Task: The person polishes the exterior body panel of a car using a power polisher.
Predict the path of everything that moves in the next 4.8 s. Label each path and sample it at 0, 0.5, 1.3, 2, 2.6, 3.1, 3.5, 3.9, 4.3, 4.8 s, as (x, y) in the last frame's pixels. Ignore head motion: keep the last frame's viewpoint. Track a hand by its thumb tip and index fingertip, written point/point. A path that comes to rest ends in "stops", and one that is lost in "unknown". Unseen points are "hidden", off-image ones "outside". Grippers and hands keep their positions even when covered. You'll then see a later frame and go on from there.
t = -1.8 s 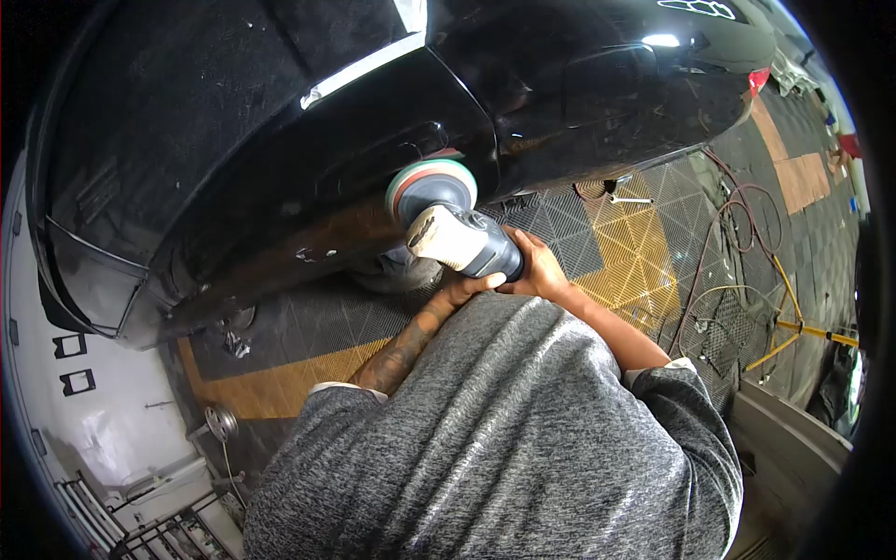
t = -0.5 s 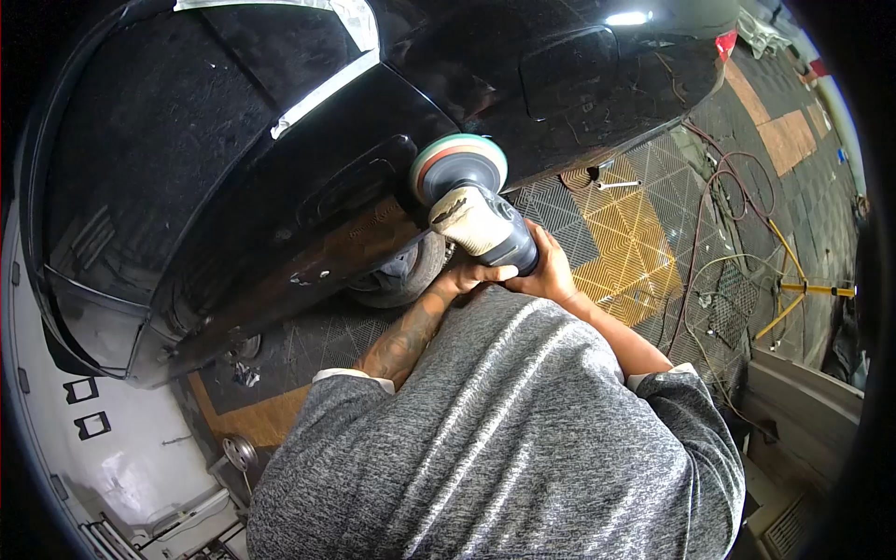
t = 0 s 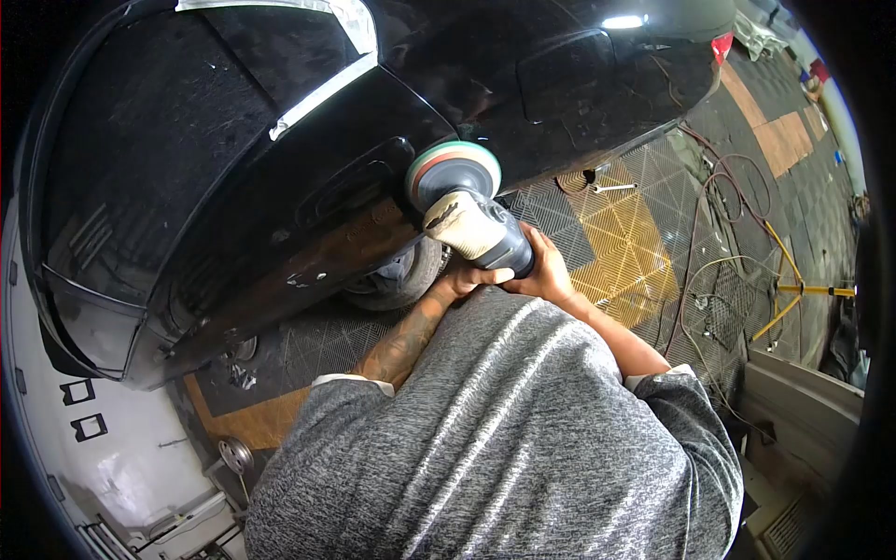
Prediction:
power polisher with green pad: (468, 217) (471, 214) (475, 210) (454, 205) (448, 205) (456, 201) (457, 227) (466, 221) (452, 227) (460, 222)
left hand: (504, 275)/(503, 234) (505, 274)/(500, 229) (515, 270)/(502, 230) (505, 262)/(493, 236) (504, 260)/(487, 233) (506, 261)/(488, 229) (506, 275)/(493, 251) (509, 274)/(496, 240) (493, 278)/(480, 238) (505, 277)/(493, 236)
right hand: (504, 283)/(518, 221) (500, 281)/(517, 221) (502, 284)/(505, 230) (492, 282)/(478, 227) (494, 284)/(477, 226) (492, 281)/(479, 223) (498, 294)/(487, 245) (495, 291)/(489, 237) (489, 288)/(492, 233) (498, 290)/(501, 231)

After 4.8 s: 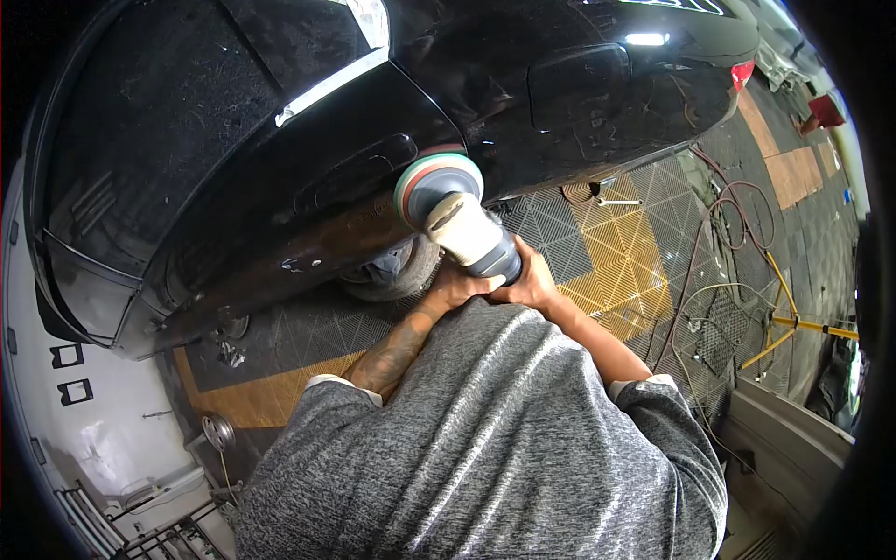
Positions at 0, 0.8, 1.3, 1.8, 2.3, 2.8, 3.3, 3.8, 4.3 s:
power polisher with green pad: (459, 223) (463, 223) (444, 240) (464, 225) (463, 224) (455, 227) (467, 220) (447, 231) (465, 217)
left hand: (498, 282)/(491, 239) (495, 286)/(488, 234) (490, 292)/(484, 246) (521, 269)/(512, 231) (521, 266)/(508, 225) (514, 269)/(503, 226) (527, 270)/(518, 220) (506, 270)/(489, 226) (526, 271)/(518, 225)
right hand: (490, 294)/(499, 236) (494, 295)/(496, 231) (493, 294)/(488, 225) (532, 275)/(510, 202) (538, 265)/(507, 194) (528, 274)/(501, 202) (542, 271)/(517, 198) (525, 272)/(493, 204) (540, 279)/(521, 198)

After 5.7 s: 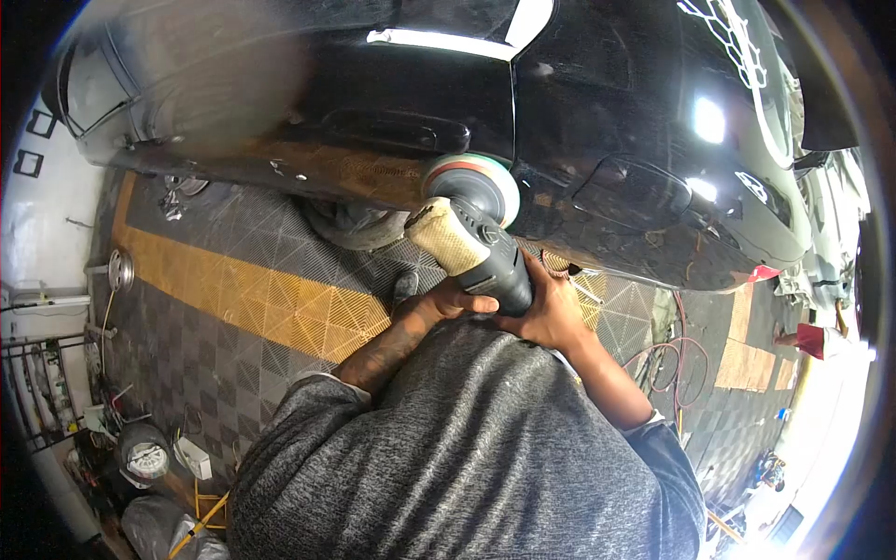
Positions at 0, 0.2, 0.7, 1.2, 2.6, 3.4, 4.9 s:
power polisher with green pad: (466, 234) (474, 235) (445, 229) (485, 235) (493, 229) (479, 245) (474, 238)
left hand: (491, 307)/(507, 256) (496, 308)/(511, 257) (471, 294)/(476, 252) (507, 307)/(518, 259) (518, 308)/(525, 255) (512, 308)/(514, 262) (504, 303)/(507, 255)
right hand: (502, 320)/(521, 244) (509, 322)/(528, 245) (487, 307)/(497, 234) (512, 318)/(534, 248) (521, 317)/(538, 247) (514, 316)/(520, 257) (509, 312)/(518, 252)

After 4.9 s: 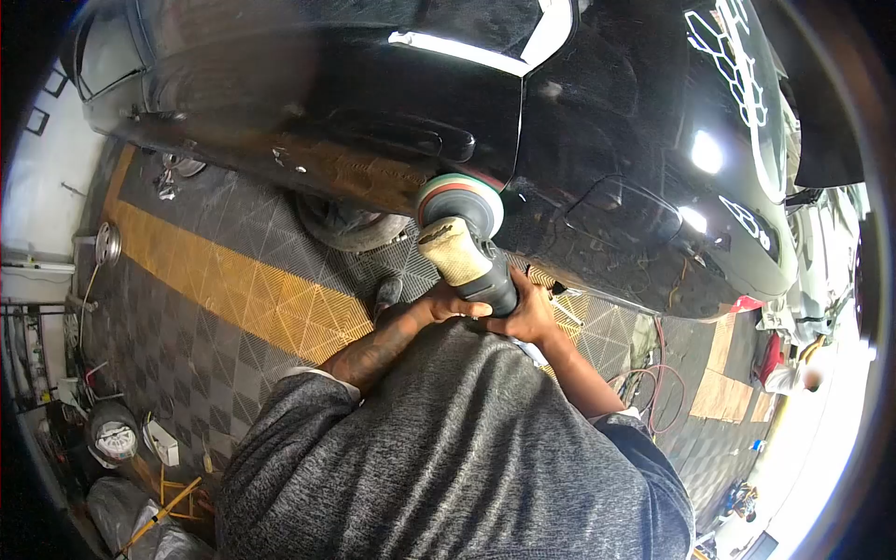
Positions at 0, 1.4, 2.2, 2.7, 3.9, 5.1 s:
power polisher with green pad: (461, 246) (478, 243) (472, 245) (443, 236) (445, 238) (478, 243)
left hand: (485, 313)/(492, 266) (498, 316)/(508, 265) (491, 316)/(502, 267) (465, 303)/(476, 259) (470, 304)/(479, 258) (495, 317)/(512, 272)
right hand: (489, 322)/(503, 264) (502, 321)/(524, 254) (496, 323)/(518, 257) (476, 315)/(492, 247) (482, 316)/(497, 249) (503, 330)/(533, 258)

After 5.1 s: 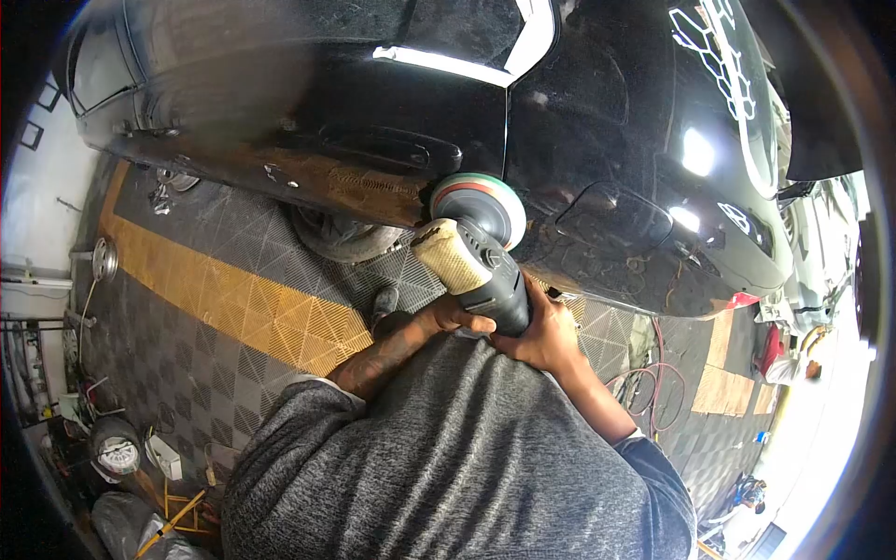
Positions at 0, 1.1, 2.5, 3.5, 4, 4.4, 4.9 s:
power polisher with green pad: (469, 253) (440, 251) (453, 252) (432, 246) (463, 252) (461, 255) (433, 246)
left hand: (488, 327)/(504, 281) (464, 316)/(474, 276) (473, 322)/(486, 280) (459, 313)/(469, 274) (481, 325)/(493, 286) (481, 324)/(494, 284) (459, 311)/(469, 270)
right hand: (496, 339)/(524, 267) (472, 331)/(491, 262) (484, 339)/(505, 273) (470, 327)/(485, 255) (489, 339)/(515, 268) (493, 338)/(508, 274) (471, 329)/(487, 255)

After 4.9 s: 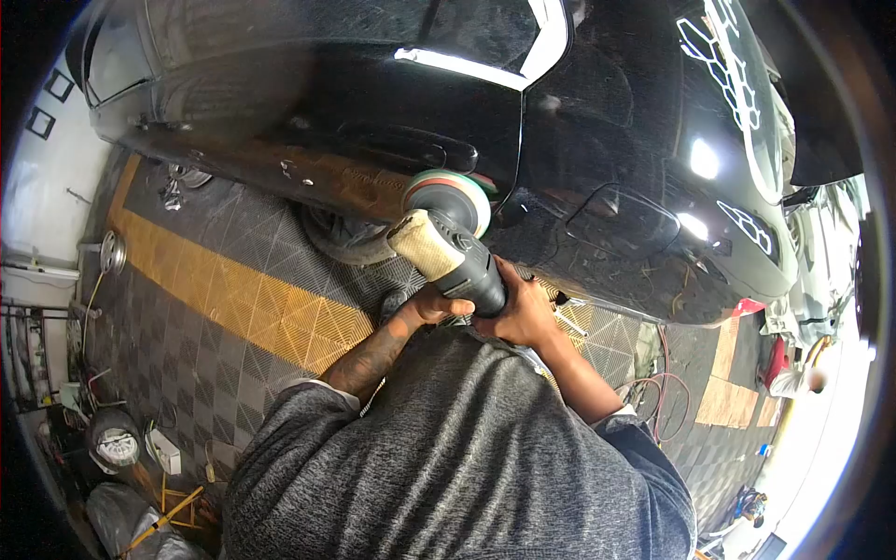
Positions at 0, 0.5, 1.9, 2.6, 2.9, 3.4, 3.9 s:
power polisher with green pad: (444, 244) (471, 251) (460, 249) (443, 242) (447, 245) (471, 254) (449, 246)
left hand: (468, 308)/(478, 269) (490, 320)/(502, 279) (482, 317)/(495, 275) (469, 307)/(479, 267) (470, 312)/(480, 271) (493, 322)/(504, 280) (475, 310)/(484, 265)
right hand: (479, 326)/(496, 253) (501, 336)/(521, 272) (493, 332)/(510, 265) (481, 323)/(496, 252) (481, 326)/(497, 255) (504, 334)/(523, 271) (486, 325)/(501, 256)

